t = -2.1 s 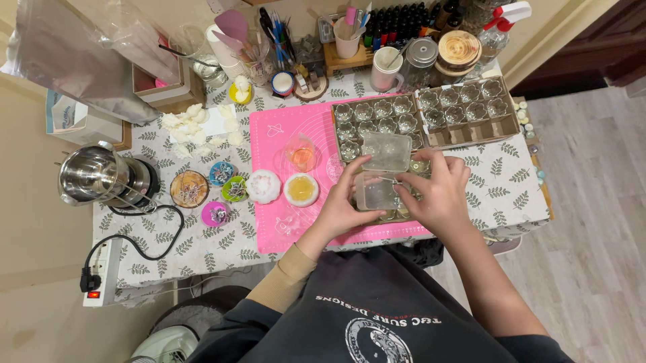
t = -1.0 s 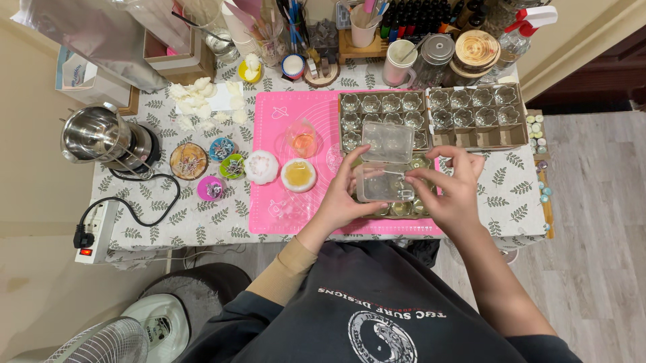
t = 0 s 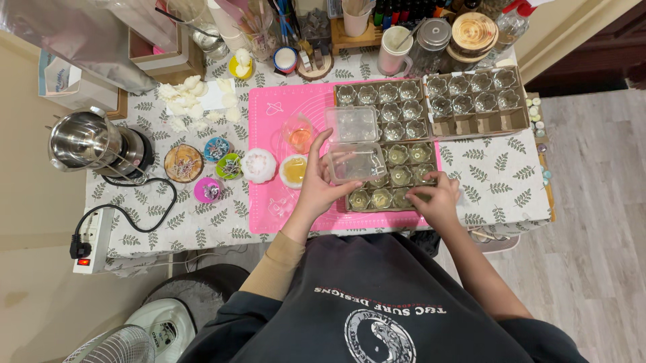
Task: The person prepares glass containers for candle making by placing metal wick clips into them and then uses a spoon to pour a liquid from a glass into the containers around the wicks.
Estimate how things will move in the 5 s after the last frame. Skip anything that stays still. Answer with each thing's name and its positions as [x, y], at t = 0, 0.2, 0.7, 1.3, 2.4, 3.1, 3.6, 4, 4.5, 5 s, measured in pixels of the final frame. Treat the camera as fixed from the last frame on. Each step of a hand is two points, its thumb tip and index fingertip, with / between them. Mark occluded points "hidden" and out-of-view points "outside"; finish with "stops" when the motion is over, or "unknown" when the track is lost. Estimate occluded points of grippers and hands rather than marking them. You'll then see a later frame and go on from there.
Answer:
clear plastic box with hinged lid: [355, 145] [353, 145] [351, 147] [352, 148] [386, 159] [388, 157] [367, 156] [360, 153] [354, 154] [351, 157]
wick with metal clip: hidden hidden hidden hidden hidden [409, 179] [441, 189] [429, 196] [423, 199] [422, 201]
left hand: [359, 187]/[331, 130] [357, 186]/[329, 130] [355, 189]/[327, 132] [355, 188]/[329, 132] [386, 206]/[369, 142] [388, 202]/[370, 142] [370, 196]/[350, 140] [360, 193]/[339, 138] [354, 194]/[333, 140] [353, 196]/[331, 142]
right hand: [408, 198]/[412, 194] [406, 198]/[410, 194] [403, 202]/[406, 198] [413, 191]/[418, 186] [408, 189]/[411, 186] [422, 178]/[424, 172] [447, 190]/[452, 182] [438, 199]/[439, 189] [427, 200]/[432, 194] [424, 201]/[430, 195]

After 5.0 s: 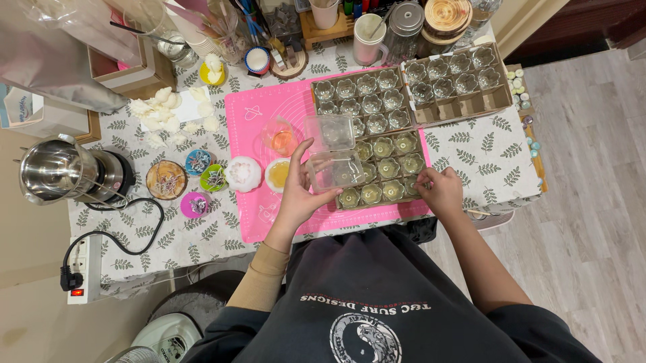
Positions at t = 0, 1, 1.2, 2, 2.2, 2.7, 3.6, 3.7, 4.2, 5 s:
clear plastic box with hinged lid: [334, 153] [340, 149] [334, 148] [230, 120] [241, 114] [248, 112] [245, 118] stops
left hand: [340, 193]/[311, 140] [343, 188]/[309, 133] [337, 187]/[311, 140] [239, 143]/[209, 124] [244, 134]/[216, 112] [250, 138]/[227, 110] [292, 149]/[254, 115] [295, 148]/[261, 116] [289, 129]/[256, 109] [286, 137]/[245, 110]
right hand: [415, 187]/[420, 181] [431, 176]/[438, 169] [423, 169]/[430, 162] [346, 150]/[349, 144] [337, 151]/[341, 145] [334, 147]/[340, 140] [378, 136]/[381, 131] [383, 130]/[387, 126] [383, 24]/[390, 16] outside

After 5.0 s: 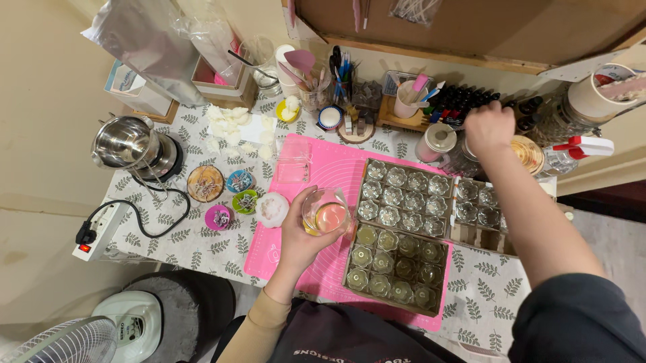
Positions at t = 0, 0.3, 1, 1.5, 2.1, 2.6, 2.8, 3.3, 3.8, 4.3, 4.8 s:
small glass pouring cup: [326, 214] [339, 217] [390, 254] [392, 255] [387, 247] [375, 230] [371, 227] [364, 227] [358, 228] stops
long metal spoon: [452, 130] [481, 125] [414, 246] [403, 248] [411, 249] [426, 254] [429, 258] [423, 261] [420, 261] [419, 263] [425, 256]
left hand: [342, 230]/[315, 188] [355, 240]/[332, 194] [396, 285]/[401, 246] [394, 282]/[408, 255] [391, 276]/[396, 240] [383, 256]/[382, 220] [377, 252]/[373, 217] [375, 252]/[367, 216] [369, 255]/[359, 216] [370, 256]/[360, 218] [370, 262]/[361, 221]
right hand: [477, 125]/[481, 122] [507, 129]/[520, 138] [449, 273]/[458, 278] [429, 271]/[436, 280] [443, 272]/[440, 286] [463, 278]/[457, 290] [466, 284]/[459, 296] [453, 283]/[447, 291] [445, 281]/[442, 288] [441, 283]/[445, 285] [453, 281]/[447, 289]

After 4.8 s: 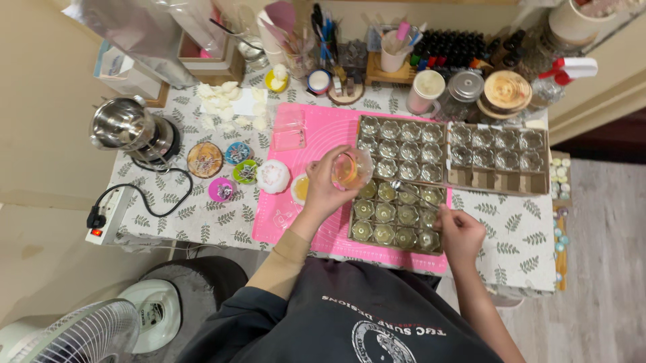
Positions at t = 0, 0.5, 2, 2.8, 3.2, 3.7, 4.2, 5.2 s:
small glass pouring cup: [350, 168] [307, 178] [187, 197] [190, 197] [193, 198] [204, 197] [229, 195] [347, 182]
long metal spoon: [420, 199] [382, 172] [194, 191] [197, 184] [203, 200] [217, 189] [254, 191] [394, 191]
left hand: [359, 191]/[347, 149] [324, 199]/[297, 160] [211, 206]/[161, 183] [214, 206]/[166, 182] [215, 208]/[170, 183] [225, 210]/[182, 182] [245, 211]/[212, 180] [357, 199]/[344, 162]
right hand: [443, 208]/[438, 217] [417, 174]/[415, 179] [205, 183]/[216, 180] [212, 181]/[219, 179] [215, 195]/[224, 193] [230, 184]/[242, 184] [265, 181]/[277, 188] [427, 195]/[423, 208]

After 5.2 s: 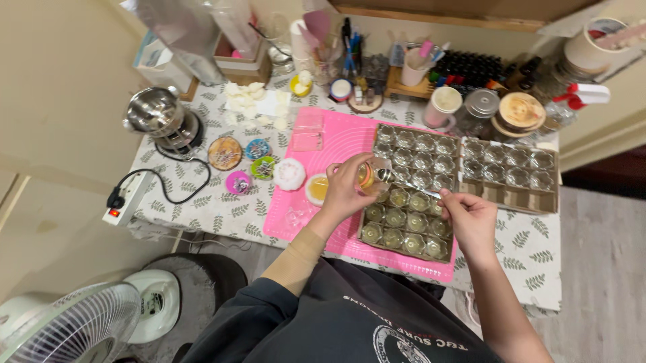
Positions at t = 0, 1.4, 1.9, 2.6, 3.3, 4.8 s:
small glass pouring cup: [371, 175] [370, 163] [375, 167] [401, 175] [426, 188] [399, 171]
long metal spoon: [414, 188] [455, 208] [453, 208] [481, 201] [437, 196] [488, 220]
left hand: [379, 192]/[370, 156] [382, 182]/[365, 144] [386, 187]/[373, 147] [404, 199]/[401, 155] [423, 209]/[434, 170] [405, 195]/[399, 152]
right hand: [446, 192]/[441, 204] [478, 218]/[473, 224] [468, 217]/[472, 225] [506, 214]/[496, 221] [452, 197]/[453, 205] [514, 234]/[506, 242]

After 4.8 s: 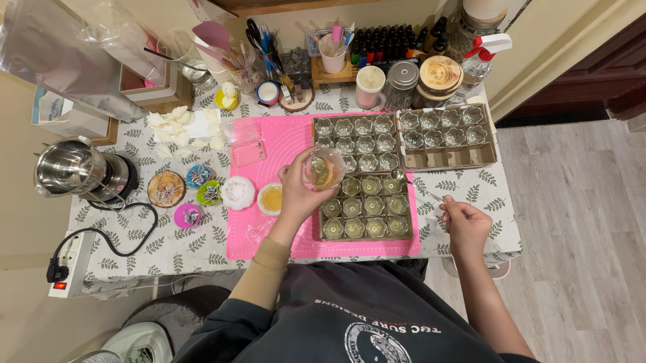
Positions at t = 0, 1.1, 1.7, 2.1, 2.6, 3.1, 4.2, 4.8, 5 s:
small glass pouring cup: [323, 168] [304, 171] [309, 173] [321, 176] [323, 182] [316, 180] [269, 184] stops
long metal spoon: [423, 190] [412, 191] [421, 180] [360, 180] [339, 183] [337, 184] [361, 202] [352, 201] [349, 204]
left hand: [336, 189]/[317, 150] [320, 191]/[295, 152] [320, 193]/[302, 153] [330, 196]/[314, 155] [328, 200]/[318, 163] [320, 197]/[310, 163] [287, 199]/[257, 168] stops
right hand: [448, 198]/[443, 207] [428, 198]/[431, 203] [444, 191]/[438, 199] [388, 185]/[389, 190] [350, 181]/[355, 187] [361, 181]/[360, 192] [381, 199]/[380, 206] [372, 203]/[375, 204] [365, 210]/[370, 210]

